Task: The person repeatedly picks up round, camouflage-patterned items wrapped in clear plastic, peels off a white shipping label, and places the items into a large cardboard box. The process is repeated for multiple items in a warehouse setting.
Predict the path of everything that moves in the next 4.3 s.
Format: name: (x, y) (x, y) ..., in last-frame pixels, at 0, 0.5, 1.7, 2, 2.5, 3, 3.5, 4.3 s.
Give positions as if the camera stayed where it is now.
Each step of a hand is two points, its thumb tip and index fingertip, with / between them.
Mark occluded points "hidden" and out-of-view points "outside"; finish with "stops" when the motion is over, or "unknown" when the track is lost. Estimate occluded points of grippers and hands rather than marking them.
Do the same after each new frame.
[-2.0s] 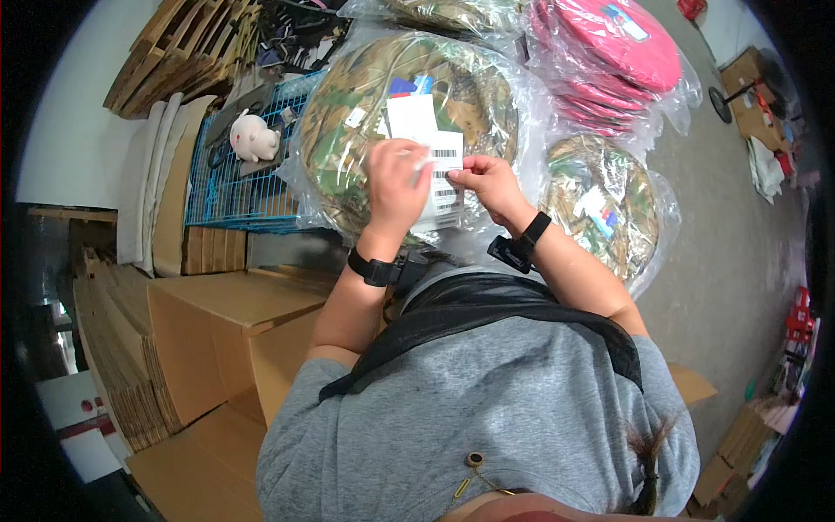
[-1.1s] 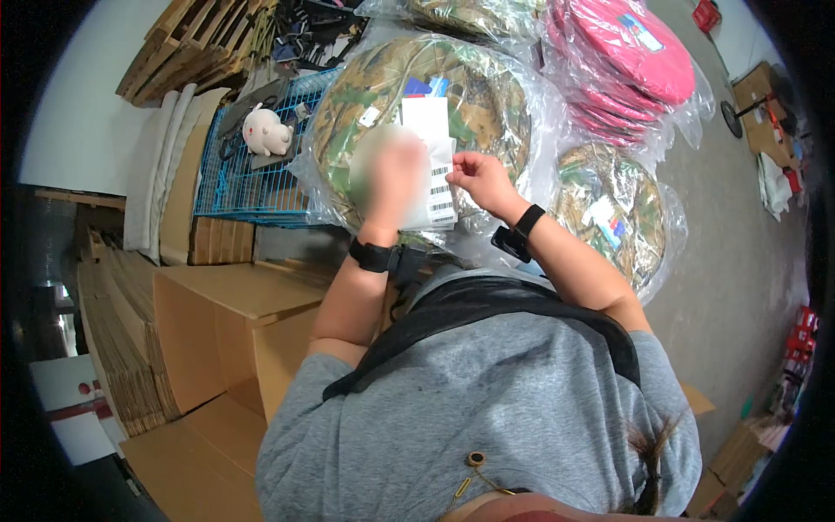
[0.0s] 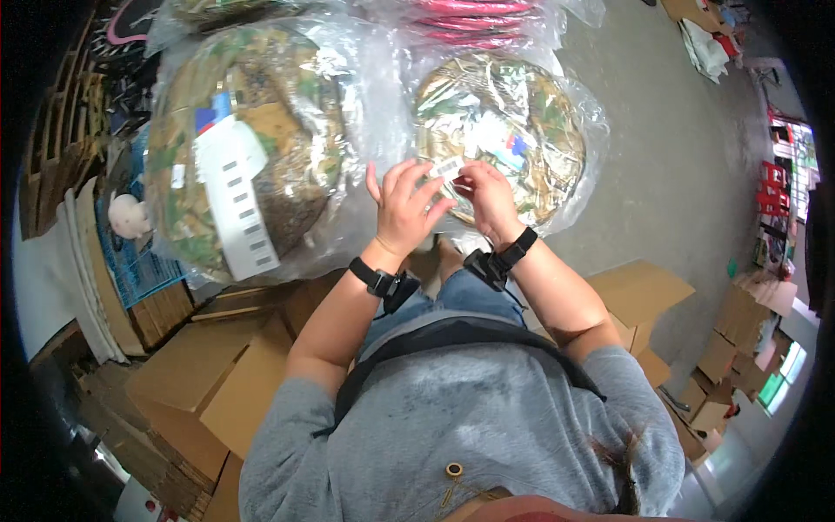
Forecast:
round camouflage item in plastic: (501, 138) (501, 138) (501, 138) (501, 138) (494, 143) (499, 142) (521, 149) (377, 354)
small white barcode sticker: (447, 168) (486, 136) (477, 136) (474, 134) (470, 138) (472, 136) (453, 180) (377, 357)
left hand: (447, 199)/(441, 182) (466, 194)/(467, 172) (470, 186)/(468, 163) (449, 184)/(445, 164) (425, 170)/(406, 168) (427, 165)/(414, 163) (510, 210)/(502, 184) (394, 479)/(368, 460)
right hand: (467, 166)/(462, 163) (490, 132)/(491, 134) (483, 127)/(483, 125) (482, 134)/(477, 125) (553, 204)/(568, 202) (572, 214)/(567, 215) (567, 225)/(555, 224) (568, 318)/(551, 310)

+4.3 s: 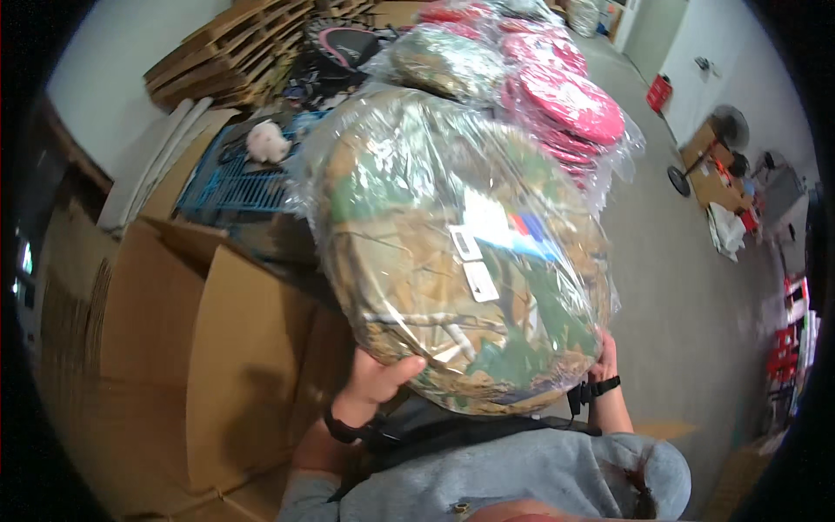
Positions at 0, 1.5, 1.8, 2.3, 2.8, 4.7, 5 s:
round camouflage item in plastic: (459, 251) (159, 351) (186, 336) (224, 348) (207, 334) hidden hidden
small white barcode sticker: (465, 241) hidden hidden (220, 376) (203, 371) hidden hidden
left hand: (418, 357)/(408, 314) (148, 425)/(151, 412) (172, 397)/(182, 392) (231, 404)/(235, 404) (181, 355)/(189, 350) (324, 254)/(336, 243) (367, 210)/(363, 196)
right hand: (594, 324)/(580, 319) (147, 286)/(142, 290) (199, 298)/(198, 304) (225, 333)/(233, 321) (271, 333)/(270, 318) (581, 237)/(584, 216) (492, 251)/(495, 239)

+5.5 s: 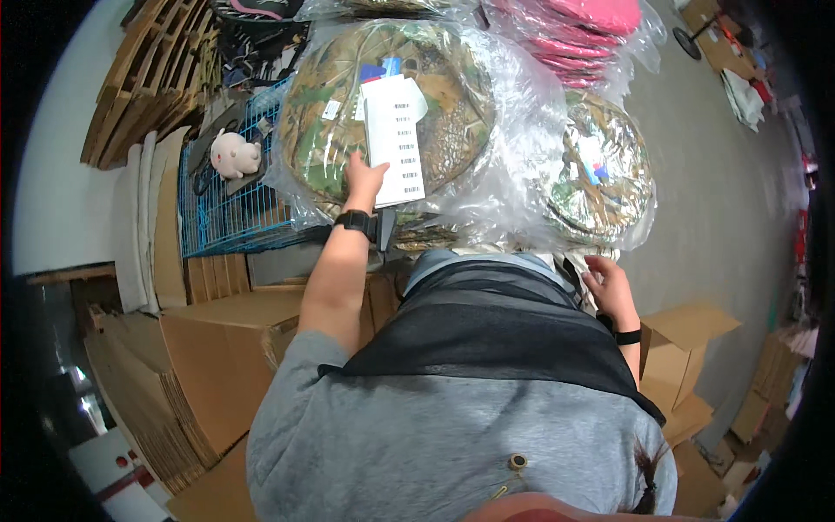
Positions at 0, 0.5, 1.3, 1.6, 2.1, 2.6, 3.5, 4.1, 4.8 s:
white barcode label sheets: (394, 141) (388, 111) (413, 136) (412, 134) (401, 138) (407, 147) (417, 151) (422, 131) (410, 129)
left hand: (382, 167)/(354, 151) (386, 170)/(380, 152) (441, 212)/(422, 184) (442, 210)/(421, 180) (416, 172)/(413, 167) (414, 175)/(423, 172) (409, 172)/(423, 169) (348, 172)/(380, 162) (368, 160)/(402, 162)
right hand: (587, 276)/(589, 260) (567, 215)/(561, 198) (453, 197)/(456, 190) (451, 198)/(453, 188) (425, 201)/(420, 187) (420, 198)/(425, 194) (446, 184)/(444, 173) (490, 161)/(491, 147) (424, 213)/(411, 183)

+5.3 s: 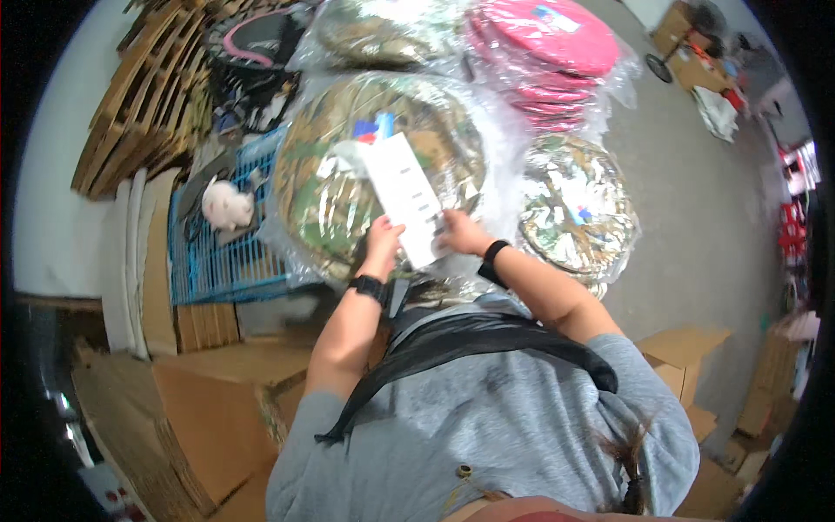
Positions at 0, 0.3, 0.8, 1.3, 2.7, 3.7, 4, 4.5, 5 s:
small white barcode sticker: hidden hidden hidden (418, 204) (423, 227) (498, 215) (549, 202) (570, 209) (553, 203)
left hand: (405, 224)/(394, 213) (378, 230)/(370, 223) (395, 222)/(390, 215) (397, 243)/(398, 238) (420, 222)/(416, 217) (493, 227)/(492, 216) (524, 230)/(522, 223) (545, 258)/(545, 252) (533, 244)/(530, 235)
right hand: (443, 239)/(442, 216) (430, 256)/(422, 231) (429, 242)/(426, 232) (425, 222)/(418, 218) (426, 240)/(427, 236) (502, 213)/(498, 215) (558, 207)/(556, 210) (571, 209)/(575, 210) (552, 202)/(555, 203)

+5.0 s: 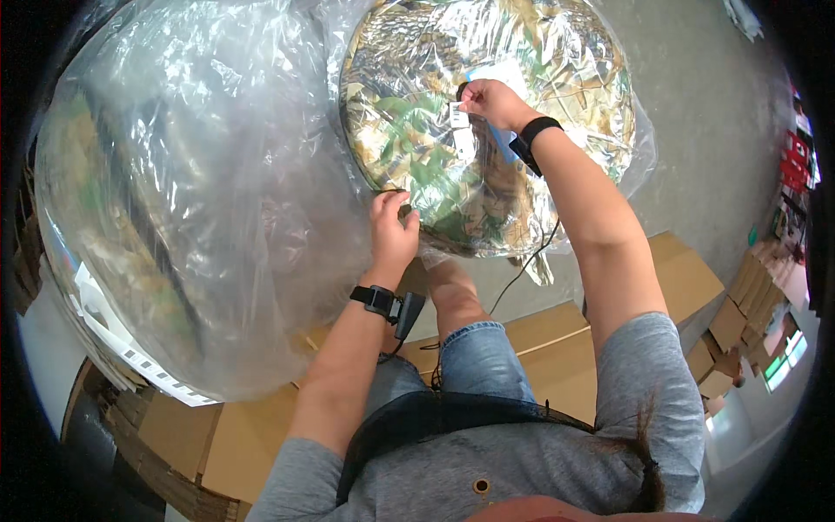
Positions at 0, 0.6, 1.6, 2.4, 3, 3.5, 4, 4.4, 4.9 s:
round camouflage item in plastic: (488, 123) (488, 123) (488, 123) (496, 114) (505, 123) (490, 293) outside outside (245, 496)
small white barcode sticker: (459, 115) (457, 112) (457, 112) (487, 105) (475, 86) (338, 374) outside outside (274, 478)
left hand: (415, 213)/(407, 196) (414, 217)/(407, 200) (395, 196)/(373, 184) (433, 195)/(409, 178) (434, 182)/(421, 165) (455, 427)/(450, 403) outside outside (280, 505)/(274, 498)
right hand: (459, 107)/(468, 108) (482, 93)/(489, 85) (439, 168)/(449, 128) (593, 197)/(585, 199) (569, 239)/(556, 228) (541, 377)/(537, 359) outside/(471, 509) outside (210, 492)/(213, 490)

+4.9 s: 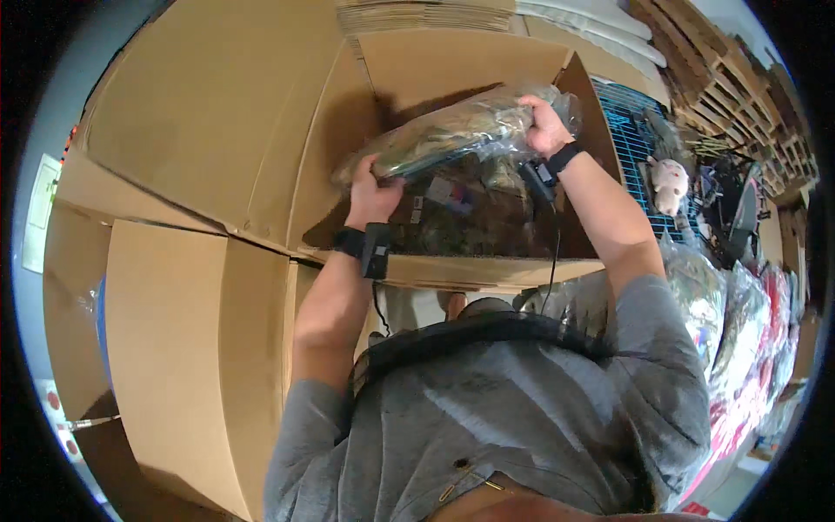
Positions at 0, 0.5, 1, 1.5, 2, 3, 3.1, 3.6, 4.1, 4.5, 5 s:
white barcode label sheets: (667, 360) (667, 360) (667, 360) (667, 360) (667, 360) (657, 365) (654, 362) (663, 370) (674, 374) stops
round camouflage item in plastic: (457, 136) (461, 195) (459, 193) (467, 186) (467, 186) hidden hidden hidden hidden hidden hidden
left hand: (372, 153)/(385, 151) (383, 225)/(373, 214) (397, 239)/(392, 226) (404, 231)/(401, 218) (414, 213)/(416, 193) (651, 349)/(658, 332) (655, 348)/(663, 329) (669, 361)/(670, 359) (665, 373)/(673, 369) stops
right hand: (516, 99)/(508, 99) (507, 238)/(506, 236) (501, 219)/(502, 222) (535, 154)/(527, 153) (557, 420)/(560, 418) (555, 469)/(558, 467) (575, 455)/(577, 452) (646, 392)/(646, 393) (662, 382)/(665, 380) (668, 389)/(675, 390) (666, 379)/(667, 379)

